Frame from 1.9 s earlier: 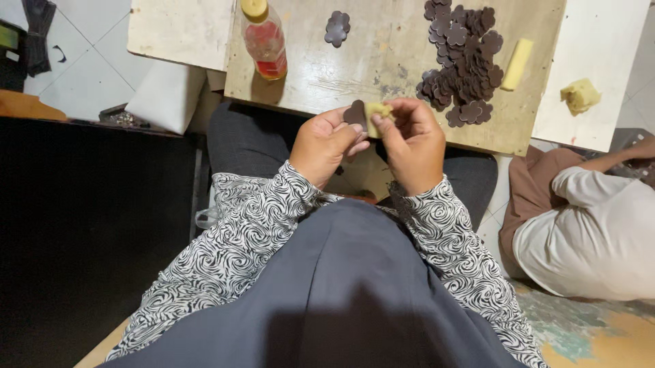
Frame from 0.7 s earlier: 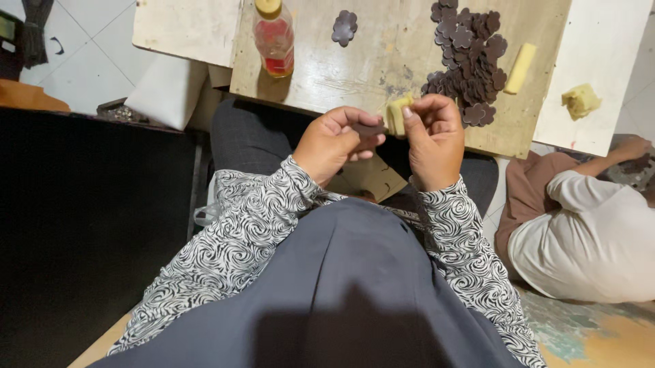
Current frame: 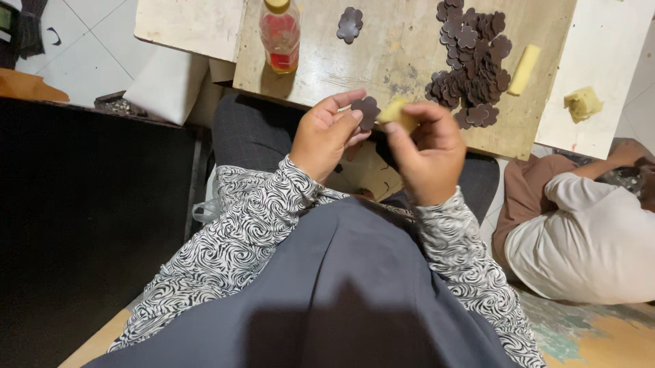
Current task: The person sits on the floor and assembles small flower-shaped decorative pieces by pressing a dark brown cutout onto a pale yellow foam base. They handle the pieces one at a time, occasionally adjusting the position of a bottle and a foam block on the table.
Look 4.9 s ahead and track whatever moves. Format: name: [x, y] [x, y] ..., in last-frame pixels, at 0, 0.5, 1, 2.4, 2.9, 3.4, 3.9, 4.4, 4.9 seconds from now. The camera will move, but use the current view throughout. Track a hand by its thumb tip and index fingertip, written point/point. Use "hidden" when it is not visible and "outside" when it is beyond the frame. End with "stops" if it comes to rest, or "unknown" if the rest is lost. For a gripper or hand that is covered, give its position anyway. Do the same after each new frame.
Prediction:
dark brown flower cutout: [365, 112] [367, 118] [367, 120] [355, 15] stops
small pale yellow foam piece: [396, 114] [397, 108] [411, 108] [402, 139] [402, 132] [426, 133] [430, 132] stops
dark brown flower cutout: hidden hidden hidden hidden hidden hidden [428, 92] [412, 89] [393, 88]
left hand: [358, 113]/[365, 92] [359, 120]/[372, 103] [356, 120]/[368, 103] [365, 115]/[366, 97] [388, 144]/[389, 137] [392, 120]/[392, 112] [440, 107]/[419, 101] [417, 87]/[410, 81] [403, 78]/[405, 77]
right hand: [389, 128]/[403, 111] [394, 121]/[397, 107] [410, 120]/[411, 106] [409, 138]/[407, 136] [411, 135]/[409, 133] [430, 130]/[437, 123] [434, 128]/[440, 124] [437, 127]/[441, 123] [434, 121]/[445, 112]

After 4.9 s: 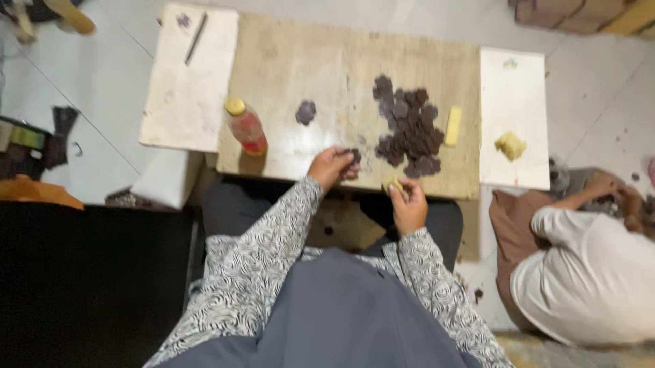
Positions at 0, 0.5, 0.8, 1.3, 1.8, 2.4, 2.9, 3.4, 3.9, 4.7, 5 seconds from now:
small pale yellow foam piece: [393, 187] [396, 181] [393, 186] [400, 216] [401, 219] [399, 221] [398, 158] [371, 103] [348, 132] [344, 140] [327, 116]
dark brown flower cutout: [351, 156] [335, 156] [313, 177] [268, 215] [263, 216] [267, 218] [322, 165] [349, 111] [339, 118] [325, 128] [321, 157]
left hand: [357, 148]/[360, 147] [344, 147]/[349, 141] [320, 164]/[325, 157] [271, 206]/[278, 201] [264, 205]/[271, 203] [273, 209]/[279, 205] [329, 166]/[333, 163] [352, 121]/[364, 102] [348, 143]/[360, 113] [325, 140]/[338, 118] [320, 158]/[330, 144]
right hand: [390, 178]/[398, 170] [392, 162]/[400, 155] [394, 166]/[397, 162] [401, 201]/[398, 197] [404, 204]/[402, 200] [399, 206]/[398, 201] [399, 155]/[399, 138] [377, 114]/[383, 88] [365, 135]/[367, 122] [348, 143]/[349, 133] [330, 122]/[331, 105]

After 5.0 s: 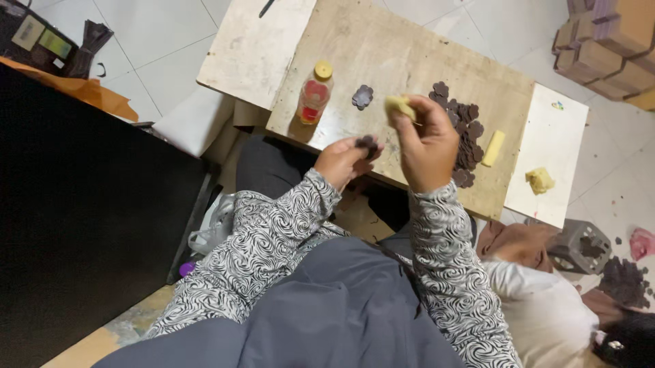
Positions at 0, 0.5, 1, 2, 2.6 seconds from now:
small pale yellow foam piece: [399, 108] [328, 52] [321, 69] [325, 75] hidden
dark brown flower cutout: [366, 146] [337, 161] [338, 165] hidden [335, 169]
plastic bottle with red label and yellow cap: [314, 95] [314, 95] [314, 95] [318, 101] [415, 64]
left hand: [366, 147]/[378, 136] [347, 158]/[357, 149] [349, 160]/[358, 155] [341, 167]/[351, 162] [341, 170]/[353, 163]
right hand: [400, 115]/[406, 99] [335, 63]/[329, 50] [326, 84]/[323, 68] [321, 75]/[327, 46] [451, 89]/[430, 83]

